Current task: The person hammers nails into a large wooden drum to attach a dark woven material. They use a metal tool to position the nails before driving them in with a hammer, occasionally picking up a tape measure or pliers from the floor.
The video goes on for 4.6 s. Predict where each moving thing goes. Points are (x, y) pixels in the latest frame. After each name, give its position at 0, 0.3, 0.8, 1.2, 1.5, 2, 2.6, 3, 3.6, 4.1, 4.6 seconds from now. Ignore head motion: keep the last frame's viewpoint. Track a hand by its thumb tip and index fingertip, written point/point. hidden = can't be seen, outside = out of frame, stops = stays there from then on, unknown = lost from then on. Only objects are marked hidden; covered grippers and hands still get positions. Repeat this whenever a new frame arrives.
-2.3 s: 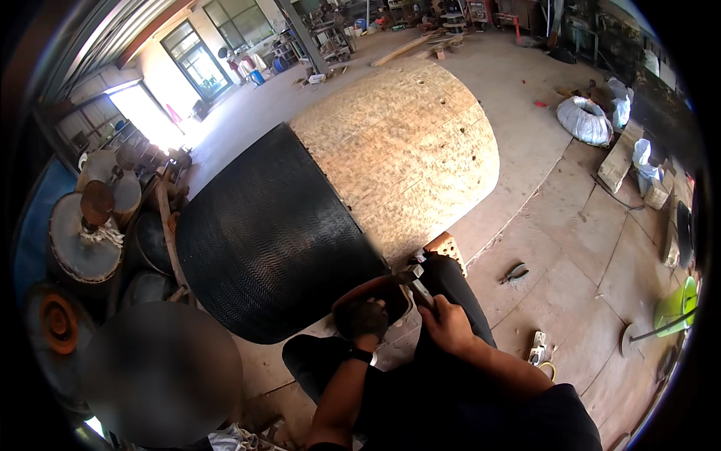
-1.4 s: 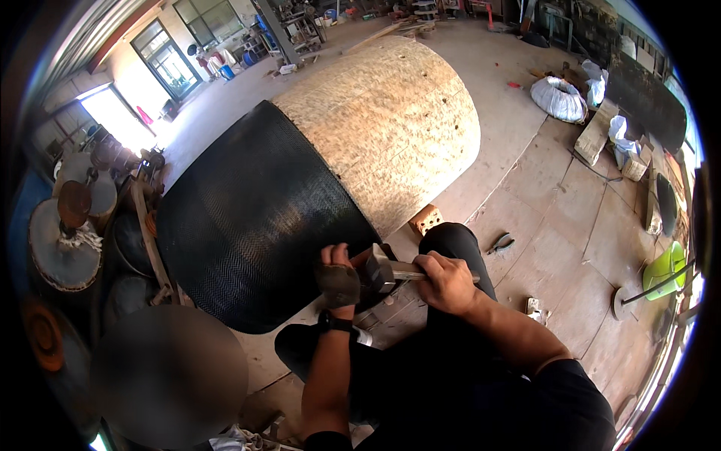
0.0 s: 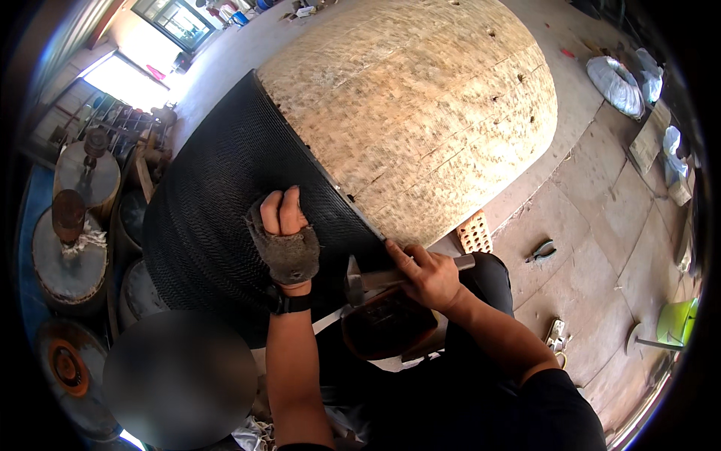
steel hammer with wooden handle: (377, 278) (381, 277) (388, 273) (382, 278) (381, 279) (384, 283) (388, 285) (385, 286) (387, 286) (399, 285) (417, 303)
black weaving strip: (377, 232) (380, 231) (382, 228) (380, 228) (379, 227) (385, 236) (388, 242) (385, 242) (390, 243) (405, 258) (413, 272)
left hand: (293, 208)/(296, 187) (293, 207)/(297, 186) (293, 206)/(294, 185) (295, 204)/(295, 185) (296, 202)/(296, 183) (298, 196)/(299, 181) (293, 198)/(294, 180) (291, 200)/(292, 180) (328, 284)/(331, 270) (390, 331)/(391, 319) (396, 324)/(393, 312)
right hand: (407, 278)/(389, 242) (411, 275)/(391, 240) (411, 270)/(395, 236) (408, 271)/(393, 239) (408, 273)/(392, 241) (412, 278)/(399, 245) (411, 279)/(399, 249) (409, 278)/(395, 248) (412, 277)/(397, 249) (424, 282)/(411, 250) (440, 304)/(430, 287)

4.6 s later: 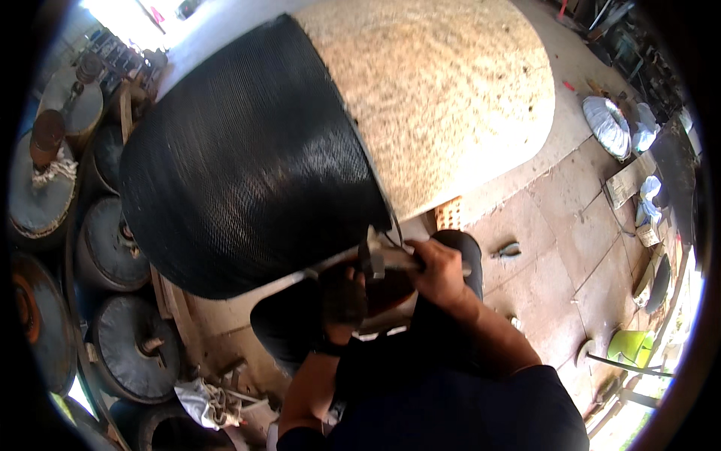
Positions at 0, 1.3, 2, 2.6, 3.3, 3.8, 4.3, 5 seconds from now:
steel hammer with wooden handle: (391, 258) (363, 284) (359, 279) (415, 212) (364, 240) (368, 227) (359, 231) (357, 234)
black weaving strip: (395, 225) (395, 225) (395, 225) (395, 225) (375, 194) stops
left hand: (360, 286)/(358, 272) (375, 290)/(360, 276) (371, 284)/(353, 261) (345, 158)/(349, 153) (344, 152)/(343, 148) (345, 150)/(341, 147) (347, 150)/(346, 147) (353, 155)/(356, 151)
right hand: (414, 264)/(407, 242) (379, 293)/(384, 281) (380, 287)/(384, 273) (411, 236)/(420, 234) (387, 240)/(384, 202) (388, 235)/(388, 196) (388, 232)/(382, 197) (386, 238)/(381, 198)

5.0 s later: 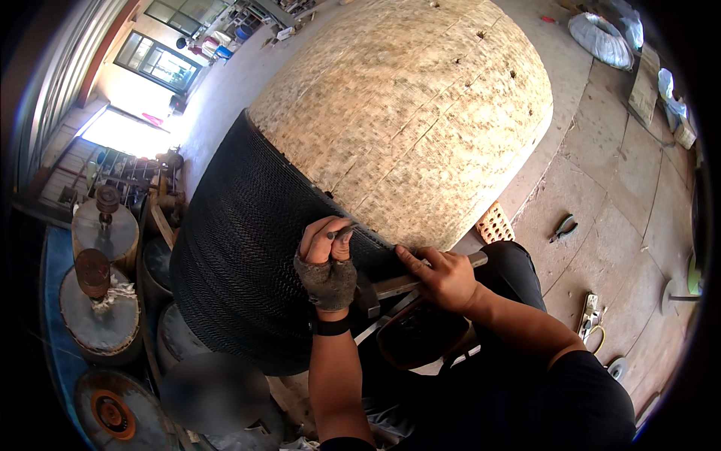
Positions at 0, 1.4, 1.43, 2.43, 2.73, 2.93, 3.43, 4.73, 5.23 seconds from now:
steel hammer with wooden handle: (389, 289) (471, 220) (475, 222) (460, 227) (451, 231) (487, 230) (511, 244) (446, 230) (472, 224)
thin metal punch: (341, 230) (393, 220) (392, 222) (388, 228) (389, 230) (393, 226) (392, 228) (390, 225) (341, 233)
black weaving strip: (386, 244) (419, 271) stops
left hand: (344, 227)/(348, 220) (383, 224)/(383, 212) (383, 226)/(383, 214) (377, 229)/(380, 220) (374, 231)/(379, 221) (380, 232)/(384, 222) (376, 232)/(380, 221) (377, 235)/(381, 221) (342, 230)/(344, 225)
right hand: (422, 280)/(399, 248) (479, 257)/(483, 234) (479, 256)/(481, 233) (480, 259)/(481, 243) (478, 259)/(473, 242) (478, 258)/(479, 255) (495, 271)/(486, 254) (466, 261)/(467, 239) (478, 264)/(484, 245)

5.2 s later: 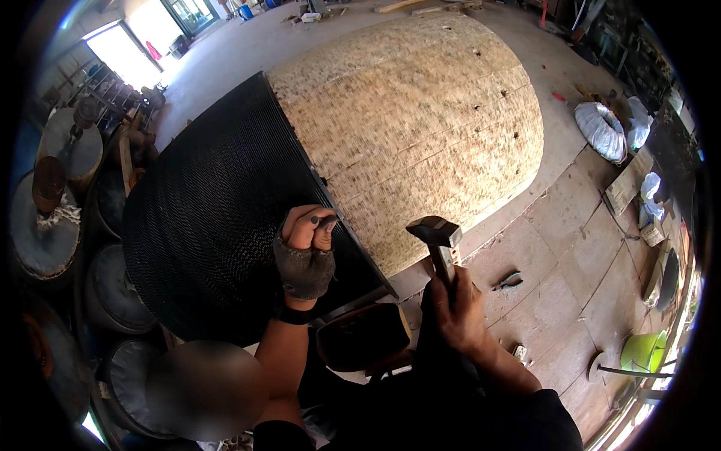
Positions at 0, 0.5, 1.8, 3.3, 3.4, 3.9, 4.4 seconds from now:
steel hammer with wooden handle: (439, 248) (431, 253) (476, 278) (439, 245) (521, 316) (448, 244) (419, 261)
thin metal punch: (323, 220) (338, 221) (366, 229) (368, 231) (371, 230) (368, 229) hidden
left hand: (326, 218)/(328, 214) (336, 220)/(339, 212) (350, 232)/(359, 223) (356, 232)/(358, 223) (357, 234)/(359, 224) (351, 228)/(356, 218) (339, 319)/(340, 307)
right hand: (436, 284)/(445, 269) (427, 280)/(432, 261) (442, 297)/(448, 284) (442, 279)/(440, 269) (438, 292)/(438, 279) (442, 276)/(452, 262) (414, 287)/(426, 282)

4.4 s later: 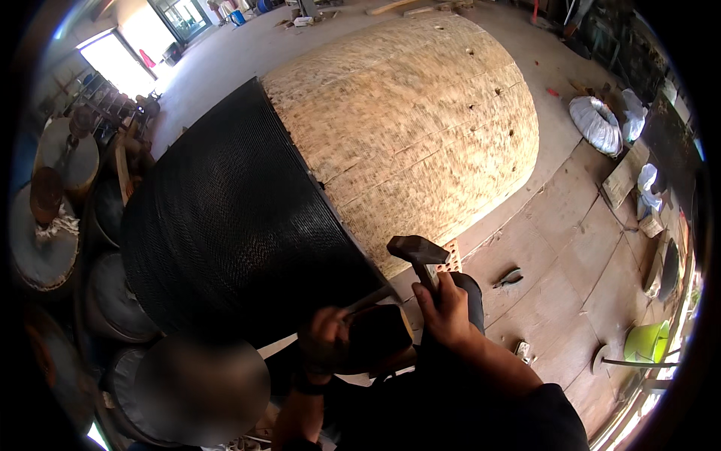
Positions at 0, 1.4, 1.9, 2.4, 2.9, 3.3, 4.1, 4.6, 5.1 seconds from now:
steel hammer with wooden handle: (421, 262) (382, 309) (369, 294) (364, 293) (360, 295) (361, 296) (367, 300) (415, 263) (399, 232)
black weaving strip: (385, 283) (382, 257) (375, 249) (370, 250) (365, 253) (365, 254) (368, 258) (393, 282) (393, 282)
small nail: hidden hidden hidden hidden (313, 246) (341, 227) (344, 225) (350, 226) (353, 223)
left hand: (343, 321)/(344, 310) (378, 352)/(375, 346) (377, 355)/(373, 345) (349, 347)/(345, 336) (311, 255)/(312, 243) (335, 236)/(339, 227) (341, 230)/(342, 222) (346, 233)/(344, 222) (360, 228)/(348, 221)
right hand: (417, 288)/(428, 282) (403, 290)/(393, 260) (399, 286)/(382, 255) (389, 286)/(380, 253) (389, 284)/(376, 254) (389, 284)/(376, 256) (394, 297)/(384, 266) (408, 286)/(415, 267) (418, 260)/(417, 239)

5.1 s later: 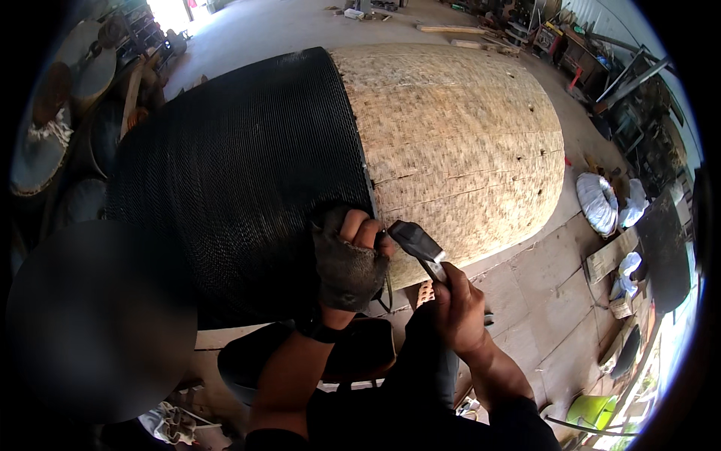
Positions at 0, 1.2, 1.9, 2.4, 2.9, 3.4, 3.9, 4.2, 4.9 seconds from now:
steel hammer with wooden handle: (424, 253) (418, 247) (428, 296) (448, 306) (498, 354) (457, 410) (467, 404) (458, 395) hidden
left hand: (389, 239)/(380, 228) (385, 240)/(380, 227) (341, 352)/(339, 334) (348, 352)/(341, 334) (327, 350)/(323, 332) (311, 342)/(307, 329) (319, 345)/(311, 333) (323, 370)/(321, 358) (389, 397)/(387, 391)
right hand: (434, 285)/(439, 264) (433, 281)/(441, 271) (437, 322)/(432, 324) (452, 332)/(444, 333) (486, 364)/(490, 370) (448, 413)/(450, 418) (460, 411)/(458, 416) (454, 401)/(454, 405) (466, 398)/(467, 400)

